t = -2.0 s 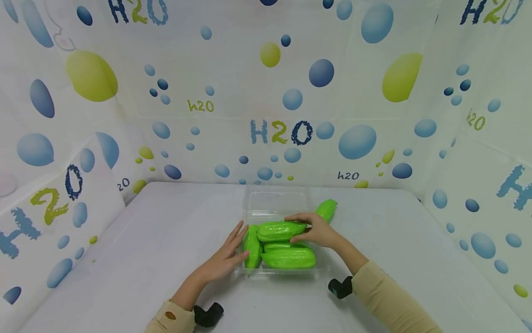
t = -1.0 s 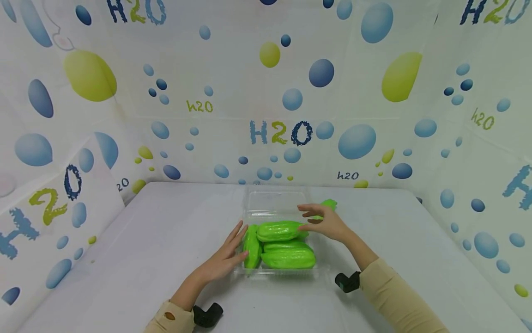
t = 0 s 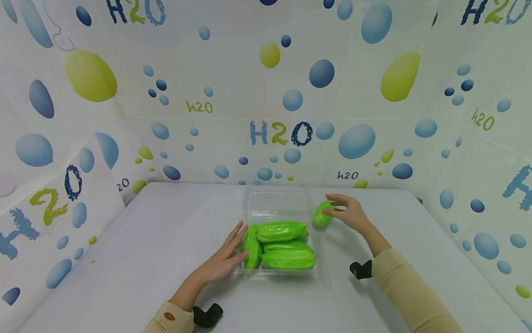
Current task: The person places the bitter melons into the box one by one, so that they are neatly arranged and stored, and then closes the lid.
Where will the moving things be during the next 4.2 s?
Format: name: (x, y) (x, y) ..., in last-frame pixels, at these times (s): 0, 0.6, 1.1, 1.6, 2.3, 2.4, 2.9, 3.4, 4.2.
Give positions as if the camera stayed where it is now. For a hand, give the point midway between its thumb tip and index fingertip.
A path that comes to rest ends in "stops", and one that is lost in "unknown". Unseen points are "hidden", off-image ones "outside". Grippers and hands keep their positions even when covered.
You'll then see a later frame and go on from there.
green bitter melon: (324, 215) (324, 215) (325, 215) (324, 215) (326, 219) (326, 219) (329, 219) (338, 216) (343, 209)
right hand: (318, 204) (324, 204) (320, 202) (317, 202) (323, 212) (323, 213) (326, 217) (335, 214) (340, 207)

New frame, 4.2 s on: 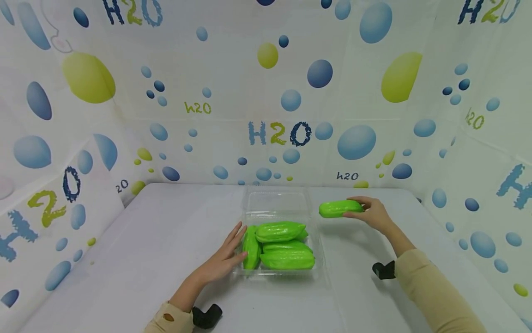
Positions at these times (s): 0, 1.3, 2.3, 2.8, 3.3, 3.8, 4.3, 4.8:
green bitter melon: (342, 208) (319, 207) (294, 224) (285, 233) (283, 239) stops
right hand: (339, 206) (316, 205) (292, 223) (283, 232) (280, 238) stops

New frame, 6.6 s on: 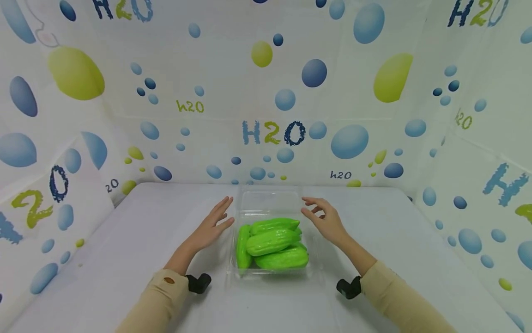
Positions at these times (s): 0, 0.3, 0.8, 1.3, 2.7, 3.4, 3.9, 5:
clear plastic box's hinged lid: (270, 201) (270, 201) (270, 201) (270, 201) (272, 181) (274, 195) (273, 225) (273, 230)
left hand: (227, 208) (225, 199) (226, 196) (230, 202) (228, 196) (226, 208) (224, 218) (221, 232)
right hand: (296, 204) (298, 199) (301, 199) (303, 204) (305, 198) (309, 210) (311, 216) (314, 234)

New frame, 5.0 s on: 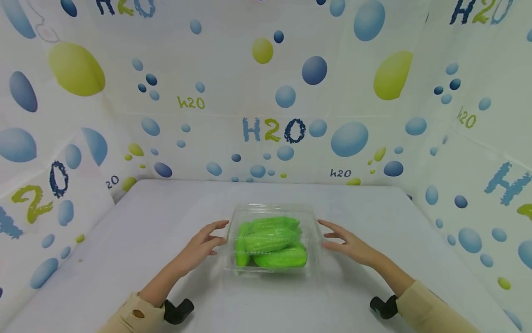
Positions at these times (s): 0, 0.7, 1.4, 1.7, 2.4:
left hand: (221, 230) (220, 253) (221, 262) (223, 263) (223, 266)
right hand: (314, 232) (313, 254) (312, 266) stops

